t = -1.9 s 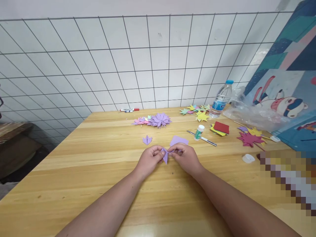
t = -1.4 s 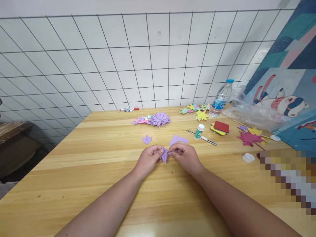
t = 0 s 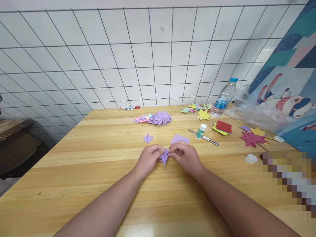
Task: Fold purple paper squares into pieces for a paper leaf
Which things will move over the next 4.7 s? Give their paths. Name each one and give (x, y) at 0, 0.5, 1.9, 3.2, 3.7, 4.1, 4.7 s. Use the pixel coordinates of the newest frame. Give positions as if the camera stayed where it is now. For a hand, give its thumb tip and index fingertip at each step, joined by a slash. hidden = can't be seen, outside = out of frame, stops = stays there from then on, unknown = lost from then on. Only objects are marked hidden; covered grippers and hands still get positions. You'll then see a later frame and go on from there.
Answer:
folded purple paper leaf piece: (164, 157) (164, 157) (162, 153) (165, 151) (165, 150) (166, 149) (167, 153)
left hand: (167, 149)/(167, 155) (168, 149)/(168, 147) (168, 151)/(162, 142) (171, 155)/(170, 155) (171, 153)/(170, 153) (170, 152)/(170, 152) (170, 153)/(169, 146)

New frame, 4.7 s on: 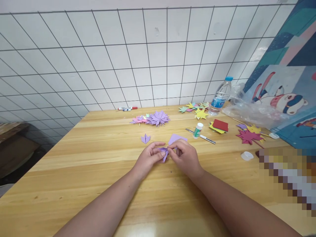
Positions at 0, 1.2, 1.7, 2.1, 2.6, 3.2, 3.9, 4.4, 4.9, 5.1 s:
left hand: (166, 153)/(166, 146) (168, 156)/(164, 142) (168, 155)/(164, 142) (169, 156)/(164, 142) (169, 158)/(165, 141) (167, 152)/(165, 144) (168, 151)/(165, 153) (170, 157)/(168, 158) (170, 158)/(167, 155) (170, 160)/(167, 156)
right hand: (170, 149)/(169, 149) (168, 153)/(164, 153) (168, 154)/(166, 155) (167, 155)/(166, 157) (168, 148)/(169, 154) (166, 152)/(168, 153) stops

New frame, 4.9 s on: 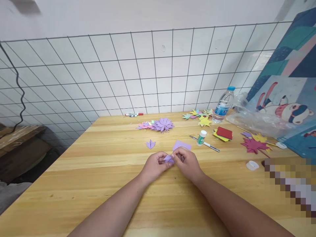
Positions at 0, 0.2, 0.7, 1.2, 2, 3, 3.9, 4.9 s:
folded purple paper leaf piece: (168, 159) (169, 161) (166, 156) (152, 148) stops
purple paper square: (182, 146) (182, 146) (182, 146) (180, 148) (162, 155) (169, 156) stops
left hand: (175, 164)/(171, 161) (175, 165)/(172, 161) (169, 156)/(165, 150) (146, 143)/(141, 135) (163, 151)/(166, 151) (169, 158)/(171, 157) (170, 160)/(171, 165) (169, 158)/(169, 163)
right hand: (174, 155)/(174, 158) (173, 157)/(173, 158) (172, 154)/(173, 155) (182, 153)/(183, 153) (173, 165)/(163, 159) (172, 159)/(170, 161) (172, 156)/(174, 163) (169, 163)/(169, 162)

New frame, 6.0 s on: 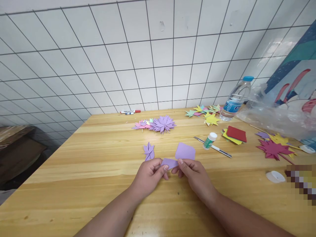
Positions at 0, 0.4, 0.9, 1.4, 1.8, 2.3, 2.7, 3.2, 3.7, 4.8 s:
purple paper square: (170, 164) (173, 164) (176, 161) (177, 159) (174, 162) (173, 161) (172, 162) (171, 167) (173, 169) (168, 164)
left hand: (167, 165)/(166, 173) (170, 169)/(169, 176) (170, 167)/(169, 175) (165, 160)/(166, 166) (167, 164)/(170, 176) (168, 164)/(169, 169) (168, 163)/(168, 167) (166, 163)/(168, 163) (169, 167)/(170, 166) (171, 168)/(169, 166)
right hand: (179, 158)/(173, 169) (173, 168)/(174, 174) (179, 162)/(180, 169) (180, 159)/(181, 165) (176, 163)/(176, 168) (178, 164)/(177, 161) (177, 164)/(178, 163) (178, 167)/(176, 169) (182, 171)/(171, 173) (171, 172)/(169, 171)

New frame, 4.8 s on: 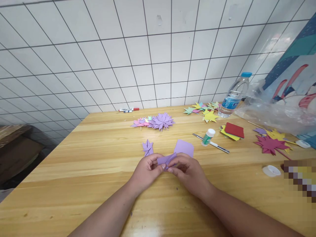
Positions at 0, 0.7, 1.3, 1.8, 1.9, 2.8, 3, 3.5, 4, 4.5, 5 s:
purple paper square: (167, 161) (172, 157) (172, 157) (170, 159) (169, 159) (171, 161) (171, 160) (169, 159) (173, 157) (174, 165) (180, 155)
left hand: (169, 165)/(168, 162) (169, 164)/(172, 171) (170, 165)/(171, 174) (171, 168)/(172, 170) (171, 168)/(172, 170) (169, 166)/(171, 171) (169, 167)/(170, 169) (169, 166)/(170, 167) (169, 165)/(166, 172) (170, 171)/(167, 177) (167, 161)/(166, 164)
right hand: (169, 168)/(168, 167) (174, 160)/(175, 163) (174, 161)/(176, 165) (173, 164)/(174, 168) (172, 165)/(174, 170) (171, 165)/(172, 168) (170, 164)/(172, 168) (171, 163)/(170, 167) (173, 160)/(173, 163) (173, 163)/(173, 149) (179, 155)/(181, 148)

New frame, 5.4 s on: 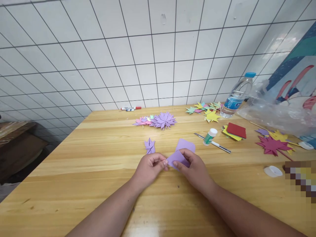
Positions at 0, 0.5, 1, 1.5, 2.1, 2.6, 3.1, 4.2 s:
purple paper square: (177, 159) (176, 168) (175, 167) (175, 164) (176, 165) (176, 165) (176, 165) (173, 158)
right hand: (175, 161)/(175, 157) (175, 163)/(168, 165) (178, 164)/(171, 164) (175, 159)/(172, 163) (176, 159)/(172, 161) (176, 160)/(173, 160) (175, 161)/(172, 161) (174, 161)/(174, 148)

